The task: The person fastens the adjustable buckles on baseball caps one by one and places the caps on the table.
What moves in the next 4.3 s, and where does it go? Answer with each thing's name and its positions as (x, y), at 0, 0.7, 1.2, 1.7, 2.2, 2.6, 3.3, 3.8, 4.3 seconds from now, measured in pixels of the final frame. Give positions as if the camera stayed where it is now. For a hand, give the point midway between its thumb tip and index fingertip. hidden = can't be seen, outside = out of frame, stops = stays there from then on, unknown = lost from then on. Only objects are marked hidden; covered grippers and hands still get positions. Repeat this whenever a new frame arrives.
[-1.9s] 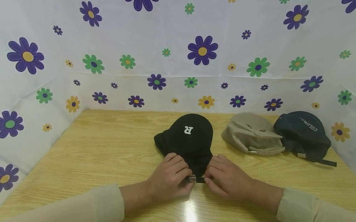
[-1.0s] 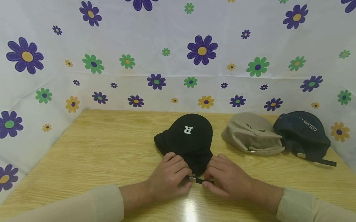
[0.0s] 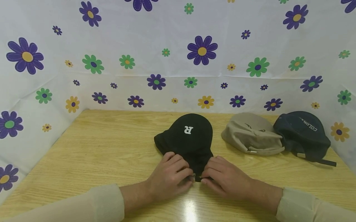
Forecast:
right hand: (195, 176) (198, 174) (201, 174) (204, 173) (200, 173) (197, 174) (200, 175) (207, 174) (198, 175)

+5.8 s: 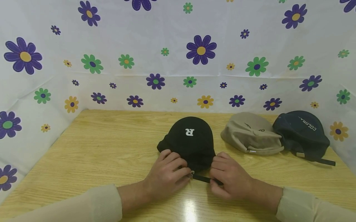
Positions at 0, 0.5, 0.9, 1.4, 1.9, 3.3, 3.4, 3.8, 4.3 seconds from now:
right hand: (207, 175) (203, 174) (200, 175) (200, 174) (204, 175) (191, 172) (191, 172) (192, 171) (193, 170)

